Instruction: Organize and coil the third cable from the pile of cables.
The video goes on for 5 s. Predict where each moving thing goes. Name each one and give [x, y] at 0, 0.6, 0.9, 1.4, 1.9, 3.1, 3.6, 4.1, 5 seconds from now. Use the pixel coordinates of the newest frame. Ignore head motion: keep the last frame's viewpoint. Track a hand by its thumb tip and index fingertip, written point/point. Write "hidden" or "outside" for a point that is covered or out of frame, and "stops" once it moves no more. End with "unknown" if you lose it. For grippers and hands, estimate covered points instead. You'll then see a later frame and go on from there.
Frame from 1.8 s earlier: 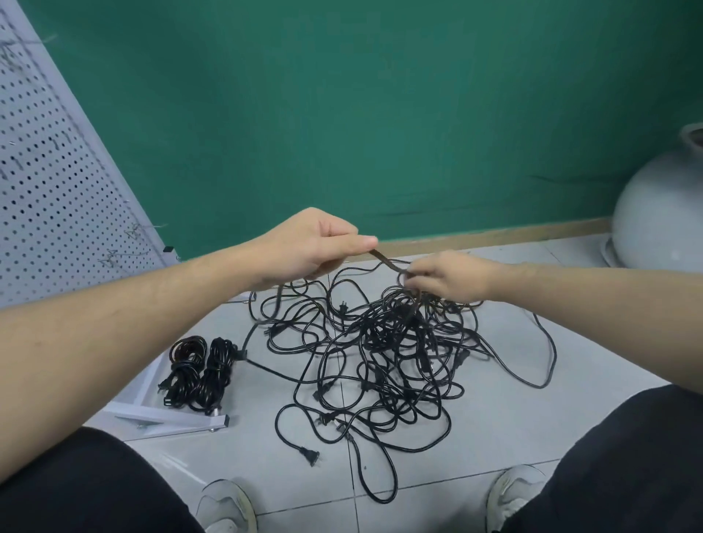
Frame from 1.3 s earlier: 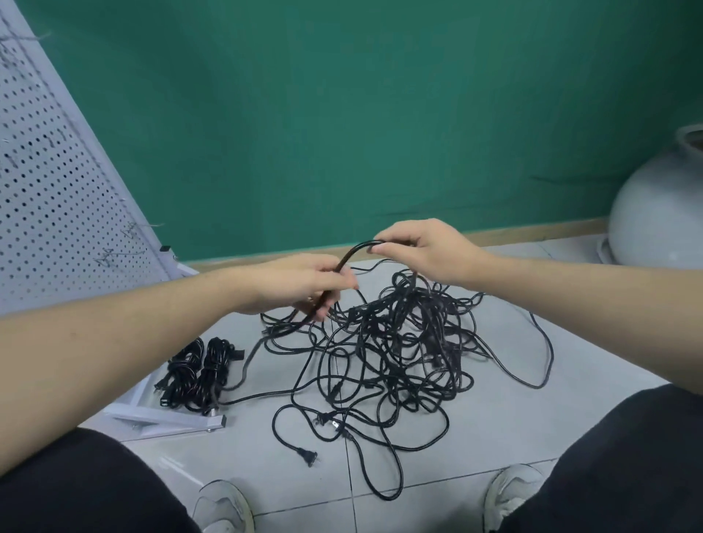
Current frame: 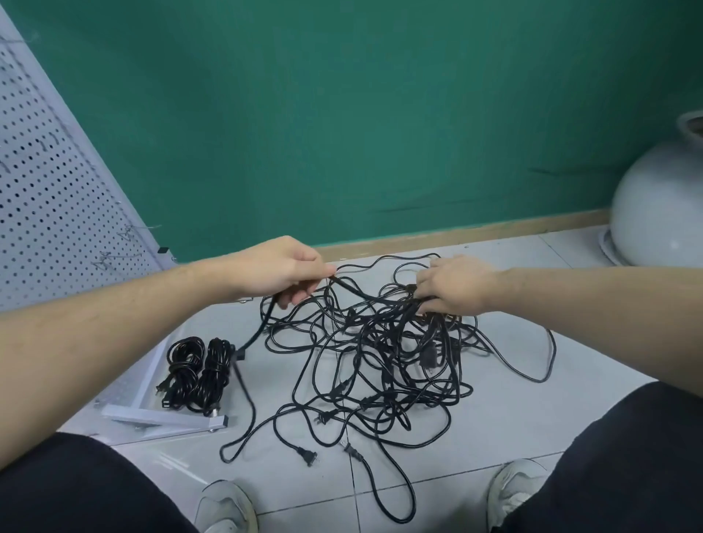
black power cable: [313, 280] [338, 314] [296, 309] [327, 223] [335, 215] [351, 270] [317, 304] [334, 305] [325, 283]
tangled pile of black cables: [390, 354] [382, 358] [384, 353] [406, 360] [413, 364] stops
left hand: [337, 269]/[312, 287] [366, 291]/[363, 299] [314, 274]/[320, 273] [312, 217]/[321, 220] [326, 215]/[332, 219] [342, 274]/[335, 282] [367, 233]/[369, 260] [376, 230]/[376, 261] [338, 188]/[354, 210]
right hand: [413, 308]/[412, 299] [370, 295]/[372, 288] [410, 311]/[409, 306] [418, 301]/[418, 285] [378, 246]/[386, 263] [371, 250]/[374, 269] [364, 204]/[382, 217] [377, 192]/[370, 215] [350, 302]/[323, 301]

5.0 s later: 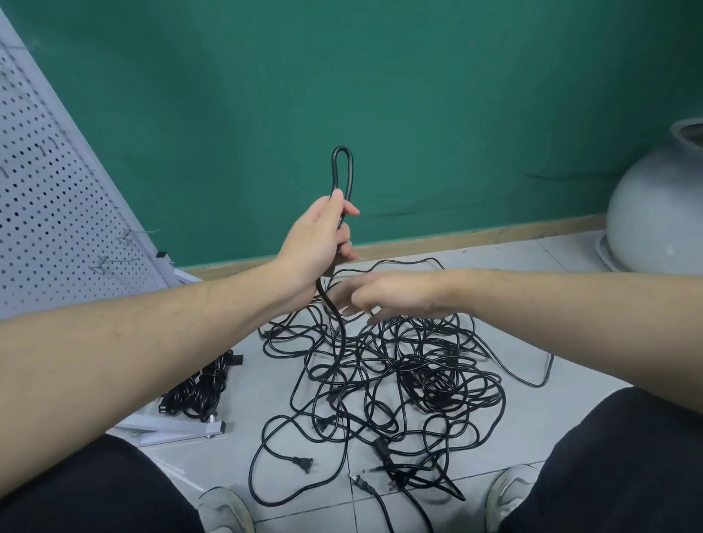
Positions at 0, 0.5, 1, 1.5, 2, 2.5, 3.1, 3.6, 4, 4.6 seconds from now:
black power cable: [324, 288] [321, 286] [343, 251] [340, 251] [347, 267] [354, 262] [357, 259] [345, 238] [331, 232] [302, 227]
left hand: [338, 194]/[353, 216] [315, 206]/[325, 229] [369, 272]/[354, 271] [353, 257]/[349, 277] [364, 265]/[337, 296] [371, 246]/[345, 279] [385, 264]/[396, 296] [366, 226]/[374, 248] [350, 200]/[365, 223] [316, 180]/[322, 220]
right hand: [349, 307]/[322, 306] [361, 294]/[391, 300] [355, 245]/[388, 255] [378, 218]/[375, 222] [372, 229]/[372, 242] [372, 211]/[374, 232] [371, 199]/[381, 223] [376, 276]/[366, 280] [351, 299]/[346, 304] [338, 279]/[352, 301]

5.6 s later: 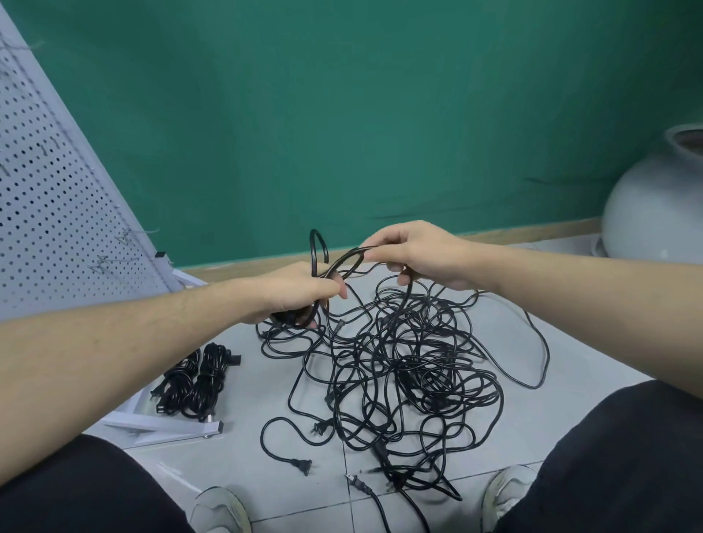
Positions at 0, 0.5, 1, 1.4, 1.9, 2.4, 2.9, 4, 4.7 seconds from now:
black power cable: [324, 273] [328, 261] [344, 264] [353, 256] [353, 255] [323, 215] [296, 218] [331, 247] [342, 253]
left hand: [337, 296]/[348, 298] [346, 279]/[356, 275] [348, 305]/[353, 294] [368, 296]/[367, 287] [382, 270]/[408, 268] [350, 206]/[364, 187] [336, 201]/[333, 198] [342, 266]/[357, 276] [347, 284]/[362, 285]
right hand: [361, 258]/[363, 258] [371, 218]/[385, 228] [363, 222]/[359, 249] [366, 196]/[375, 222] [375, 194]/[379, 225] [351, 328]/[322, 305] [351, 314]/[370, 314] [365, 237]/[385, 244] [364, 203]/[362, 207]

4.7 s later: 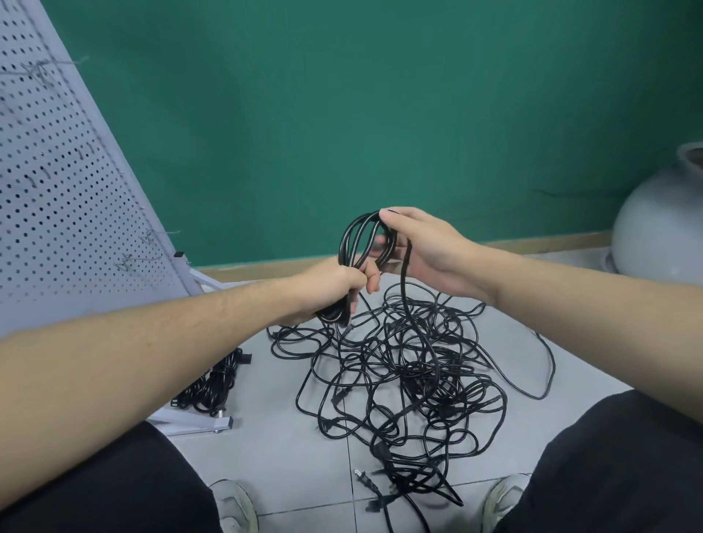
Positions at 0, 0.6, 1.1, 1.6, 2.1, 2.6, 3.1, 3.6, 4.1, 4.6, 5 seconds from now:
black power cable: [356, 260] [364, 243] [310, 205] [325, 248] [344, 271] [360, 262] [363, 261] [352, 234] [324, 251] [343, 280] [359, 324]
left hand: [360, 289]/[374, 291] [370, 276]/[389, 274] [322, 221]/[347, 210] [354, 232]/[352, 264] [347, 300]/[348, 291] [355, 298]/[360, 275] [391, 288]/[395, 283] [382, 242]/[374, 251] [340, 268]/[340, 277] [387, 295]/[358, 307] [345, 349]/[345, 352]
right hand: [378, 214]/[376, 218] [401, 187]/[375, 216] [345, 299]/[360, 300] [363, 263]/[380, 274] [377, 250]/[380, 252] [379, 226]/[381, 241] [370, 207]/[373, 232] [373, 288]/[362, 297] [367, 283]/[368, 287] [360, 278]/[397, 259] [363, 286]/[368, 278]

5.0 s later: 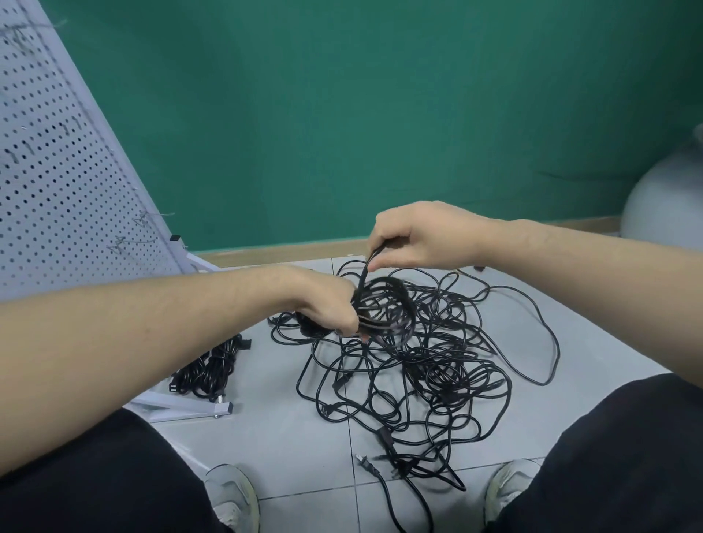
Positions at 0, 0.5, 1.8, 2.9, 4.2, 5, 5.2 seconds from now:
black power cable: [362, 308] [386, 248] [385, 285] [357, 211] [364, 231] [364, 236] [367, 244]
left hand: [348, 334]/[347, 337] [391, 280]/[389, 254] [400, 273]/[359, 292] [369, 199]/[346, 215] [366, 219]/[368, 228] [366, 222]/[365, 244] [372, 229]/[373, 249]
right hand: [368, 267]/[372, 258] [392, 241]/[418, 256] [368, 245]/[380, 244] [380, 216]/[381, 206] [390, 206]/[405, 179] [391, 207]/[398, 169] [396, 216]/[402, 171]

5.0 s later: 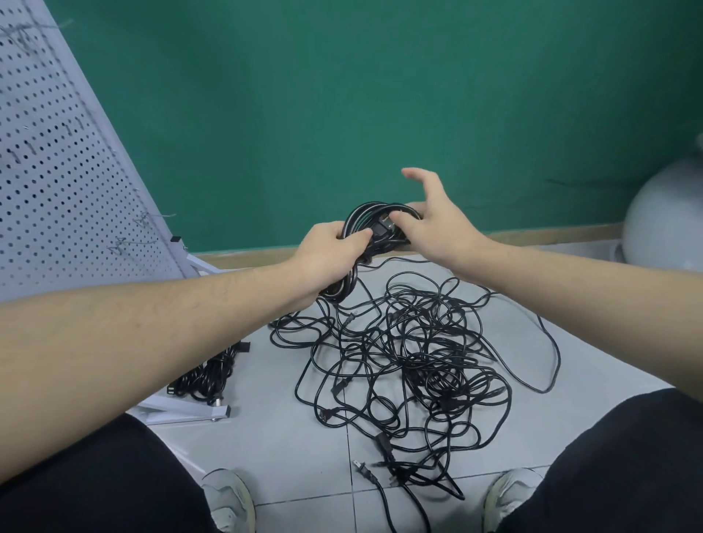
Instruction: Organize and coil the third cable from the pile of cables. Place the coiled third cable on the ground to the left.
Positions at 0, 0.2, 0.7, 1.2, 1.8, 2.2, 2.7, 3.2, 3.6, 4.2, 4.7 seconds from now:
black power cable: [366, 242] [370, 250] [368, 245] [358, 234] [367, 263] [335, 282] [258, 325] [248, 341] [244, 362] stops
left hand: [368, 228]/[367, 250] [375, 235]/[375, 255] [375, 229]/[379, 240] [361, 216]/[371, 223] [363, 225]/[363, 250] [348, 273]/[337, 285] [270, 323]/[245, 324] [252, 343]/[252, 337] [308, 339]/[312, 333] [334, 318]/[344, 303] [360, 293]/[356, 297]
right hand: [394, 212]/[401, 175] [398, 221]/[405, 177] [399, 219]/[408, 177] [395, 226]/[380, 220] [381, 212]/[388, 221] [348, 247]/[354, 247] [325, 315]/[325, 318] [335, 332]/[339, 334] [336, 358]/[350, 360] [352, 316]/[357, 320] [374, 305]/[382, 316]

